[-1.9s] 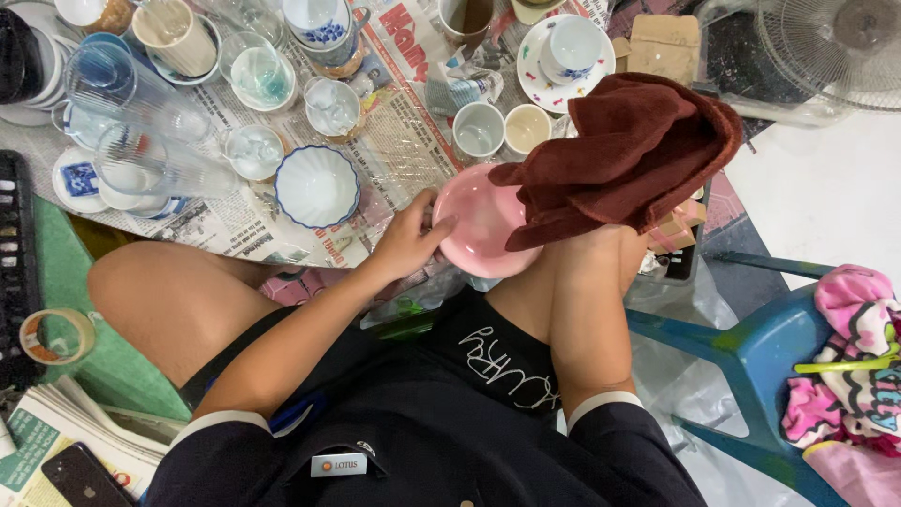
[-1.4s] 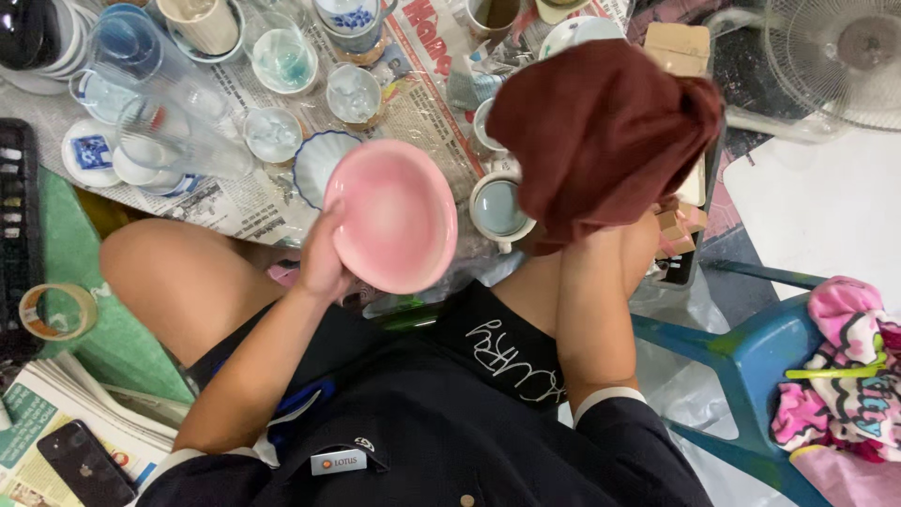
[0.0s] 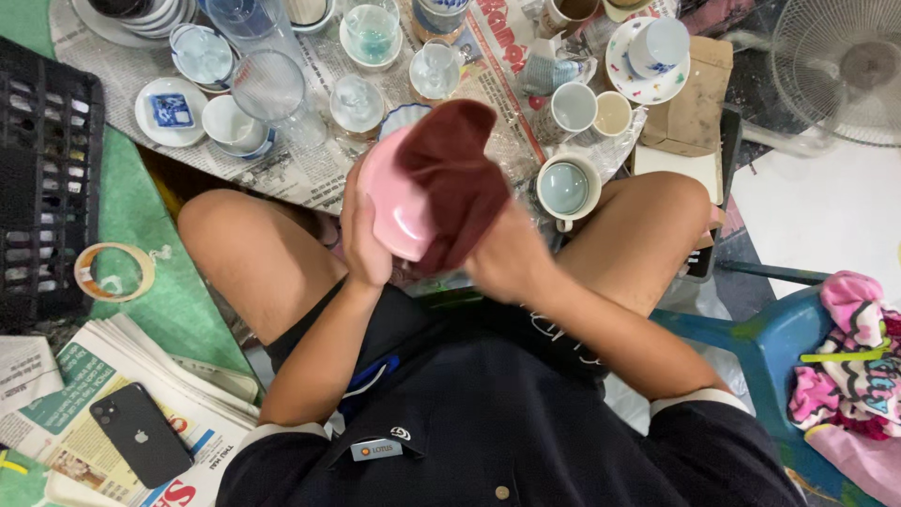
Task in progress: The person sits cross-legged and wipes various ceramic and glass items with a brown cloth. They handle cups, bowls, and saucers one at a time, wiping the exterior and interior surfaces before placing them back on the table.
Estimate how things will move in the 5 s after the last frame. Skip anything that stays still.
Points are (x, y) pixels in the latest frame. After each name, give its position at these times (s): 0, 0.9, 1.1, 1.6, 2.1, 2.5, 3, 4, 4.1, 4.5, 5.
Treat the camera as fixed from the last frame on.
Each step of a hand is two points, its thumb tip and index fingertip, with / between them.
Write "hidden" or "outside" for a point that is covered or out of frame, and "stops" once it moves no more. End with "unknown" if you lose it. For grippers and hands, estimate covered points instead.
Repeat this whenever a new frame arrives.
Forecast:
pink ceramic bowl: (405, 194) (428, 184) (433, 193) (361, 204) (371, 204) (379, 204) (389, 204) (345, 202) (356, 194) (387, 205) (423, 217)
brown cloth: (453, 180) (481, 195) (487, 208) (377, 260) (367, 238) (345, 237) (360, 250) (347, 252) (354, 246) (365, 237) (395, 227)
left hand: (366, 194)/(386, 148) (389, 183)/(388, 148) (422, 198)/(417, 158) (364, 197)/(379, 165) (388, 237)/(383, 162) (384, 217)/(388, 174) (354, 226)/(365, 168) (356, 186)/(382, 189) (360, 185)/(388, 186) (363, 202)/(380, 160) (396, 197)/(416, 173)
right hand: (451, 244)/(445, 205) (473, 220)/(509, 160) (494, 219)/(519, 166) (403, 303)/(392, 294) (382, 283)/(383, 190) (382, 259)/(379, 183) (379, 326)/(373, 254) (407, 286)/(379, 266) (412, 267)/(390, 226) (391, 233)/(376, 170) (424, 282)/(435, 242)

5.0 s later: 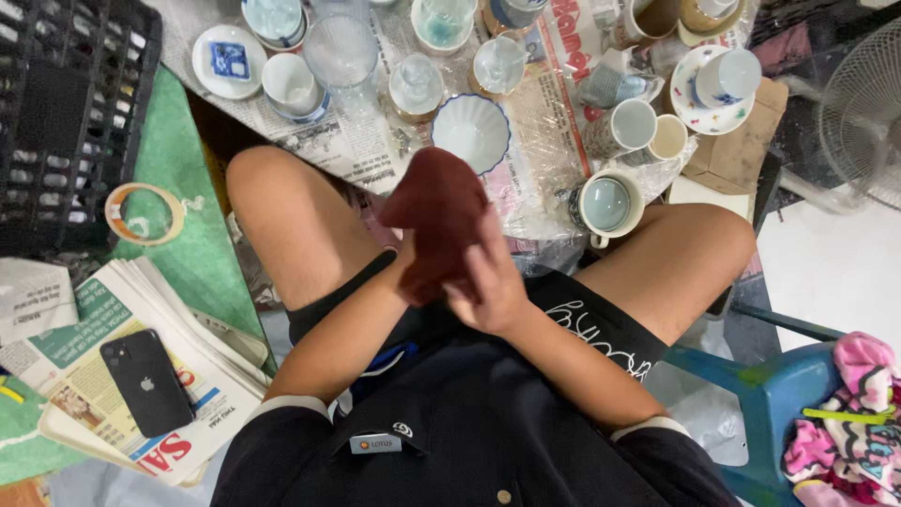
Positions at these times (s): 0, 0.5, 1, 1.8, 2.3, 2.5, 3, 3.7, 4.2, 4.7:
pink ceramic bowl: (466, 212) (497, 230) (478, 168) (508, 229) (509, 199) (512, 195) (520, 174) stops
brown cloth: (438, 218) (534, 211) (492, 203) (678, 259) (675, 267) (666, 267) (663, 269) (647, 276) (678, 275) (687, 270)
small blue-grey dish: (605, 203) (605, 203) (605, 203) (605, 203) (605, 203) (605, 203) (605, 203) (605, 203) (612, 199) (622, 190)
left hand: (437, 187)/(460, 166) (481, 214)/(491, 189) (439, 210)/(444, 186) (463, 198)/(475, 209) (471, 192)/(473, 201) (480, 201)/(475, 195) (481, 216)/(463, 196) (598, 215)/(582, 192) (613, 225)/(581, 185) (618, 214)/(600, 213)
right hand: (456, 279)/(480, 240) (553, 230)/(607, 178) (501, 269)/(488, 230) (702, 245)/(709, 223) (707, 253)/(709, 232) (708, 255)/(708, 234) (713, 257)/(709, 235) (693, 266)/(690, 246) (702, 247)/(693, 231) (673, 250)/(675, 228)

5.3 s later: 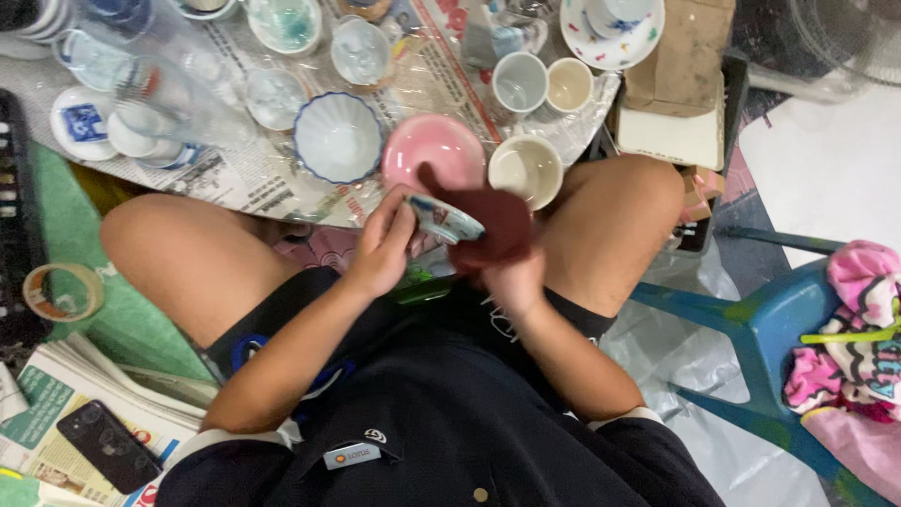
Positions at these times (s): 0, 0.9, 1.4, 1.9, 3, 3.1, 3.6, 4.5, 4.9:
brown cloth: (490, 225) (353, 245) (438, 233) (327, 208) (356, 231) (356, 228) (344, 240) (416, 250) (436, 228)
small blue-grey dish: (445, 218) (360, 198) (368, 213) hidden (355, 218) (348, 216) (359, 233) (381, 267) (384, 243)
left hand: (404, 203)/(425, 204) (328, 218)/(381, 186) (313, 198)/(382, 178) (327, 225)/(365, 183) (319, 230)/(366, 188) (310, 226)/(356, 187) (360, 215)/(392, 179) (365, 271)/(369, 243) (383, 237)/(395, 234)
right hand: (462, 240)/(476, 201) (361, 259)/(340, 216) (461, 230)/(446, 214) (335, 280)/(327, 214) (355, 291)/(359, 221) (363, 287)/(360, 228) (350, 304)/(348, 229) (414, 253)/(420, 244) (431, 241)/(421, 212)

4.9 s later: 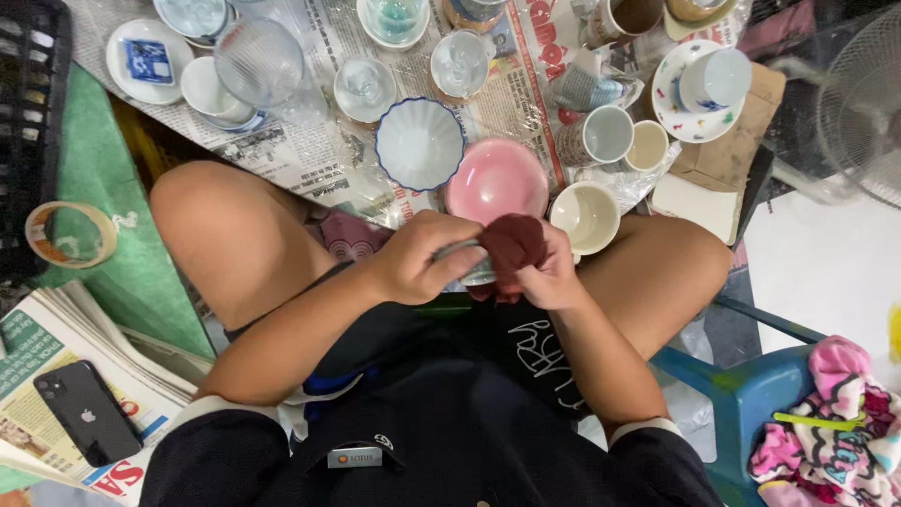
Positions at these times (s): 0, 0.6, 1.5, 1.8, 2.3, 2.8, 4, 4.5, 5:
brown cloth: (510, 251) (497, 260) (627, 225) (625, 222) (691, 232) (695, 225) (492, 263) (623, 179) (477, 211)
small blue-grey dish: (465, 258) (454, 263) (419, 138) (423, 149) (415, 146) stops
two-handled cream bowl with blue pattern: (584, 217) (584, 217) (584, 217) (584, 217) (584, 217) (579, 217) (466, 230) (446, 212) (434, 221)
left hand: (481, 254)/(483, 252) (463, 266)/(445, 259) (428, 167)/(430, 153) (428, 175)/(433, 161) (466, 193)/(470, 177) (567, 275)/(569, 252) (464, 240)/(456, 190) (404, 196)/(438, 181) (438, 253)/(424, 167)
right hand: (507, 263)/(494, 232) (499, 273)/(490, 248) (698, 210)/(662, 188) (705, 211)/(681, 179) (780, 250)/(766, 213) (768, 250)/(773, 212) (456, 301)/(475, 252) (662, 209)/(629, 164) (455, 257)/(441, 206)

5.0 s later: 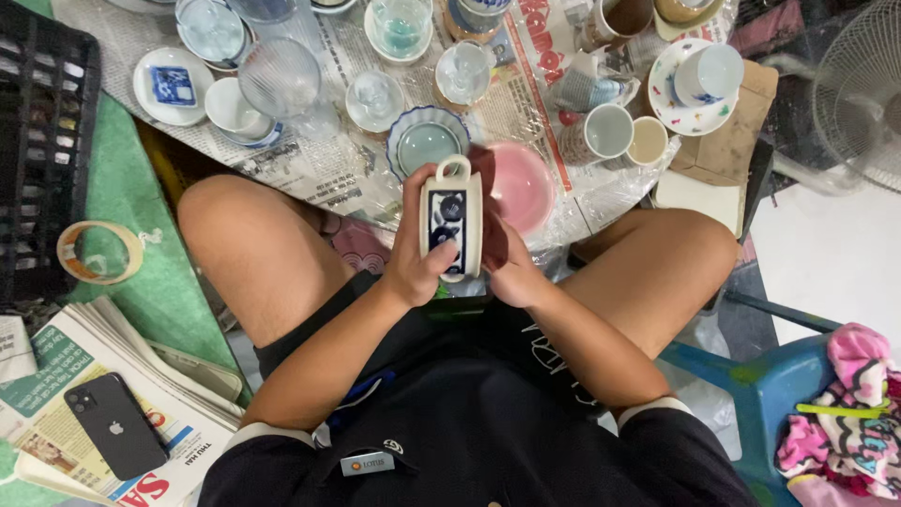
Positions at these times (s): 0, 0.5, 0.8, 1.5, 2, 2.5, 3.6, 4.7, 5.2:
brown cloth: (489, 211) (482, 209) (476, 237) (469, 202) (482, 204) (461, 195) (492, 253) (524, 260) (501, 213)
two-handled cream bowl with blue pattern: (450, 220) (446, 227) (459, 221) (433, 219) (451, 218) (424, 231) (461, 233) (502, 247) (449, 223)
left hand: (457, 249)/(440, 169) (418, 226)/(443, 177) (441, 238)/(444, 169) (406, 206)/(438, 180) (441, 222)/(439, 162) (387, 230)/(426, 204) (443, 246)/(448, 180) (498, 286)/(481, 201) (391, 203)/(444, 186)
right hand: (468, 256)/(454, 208) (469, 277)/(448, 241) (463, 298)/(454, 237) (465, 296)/(458, 239) (505, 283)/(456, 215) (460, 290)/(454, 254) (498, 249)/(464, 251) (507, 231)/(484, 213) (528, 224)/(511, 194)

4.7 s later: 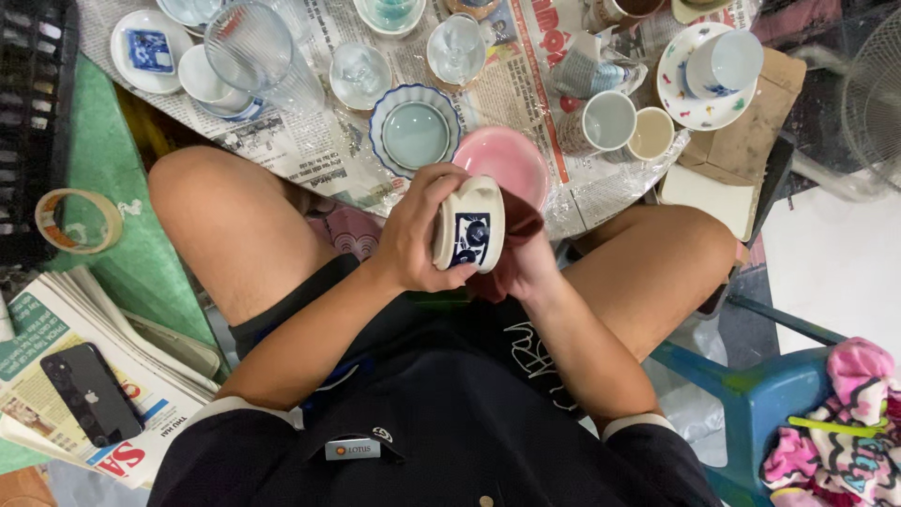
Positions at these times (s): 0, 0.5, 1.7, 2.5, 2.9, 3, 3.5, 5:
brown cloth: (510, 239) (481, 190) (443, 219) (422, 219) (398, 227) (393, 232) (435, 228) (373, 205)
two-handled cream bowl with blue pattern: (470, 225) (424, 201) (412, 183) (363, 192) (371, 180) (357, 189) (371, 235) (323, 188)
left hand: (476, 267)/(457, 177) (369, 179)/(427, 162) (424, 178)/(440, 162) (440, 201)/(452, 181) (437, 218)/(445, 197) (429, 217)/(437, 196) (429, 210)/(438, 197) (413, 178)/(419, 165)
right hand: (492, 209)/(470, 191) (509, 202)/(492, 169) (442, 284)/(422, 257) (419, 269)/(412, 231) (395, 296)/(372, 269) (393, 301)/(368, 275) (453, 237)/(442, 192) (419, 273)/(406, 216)

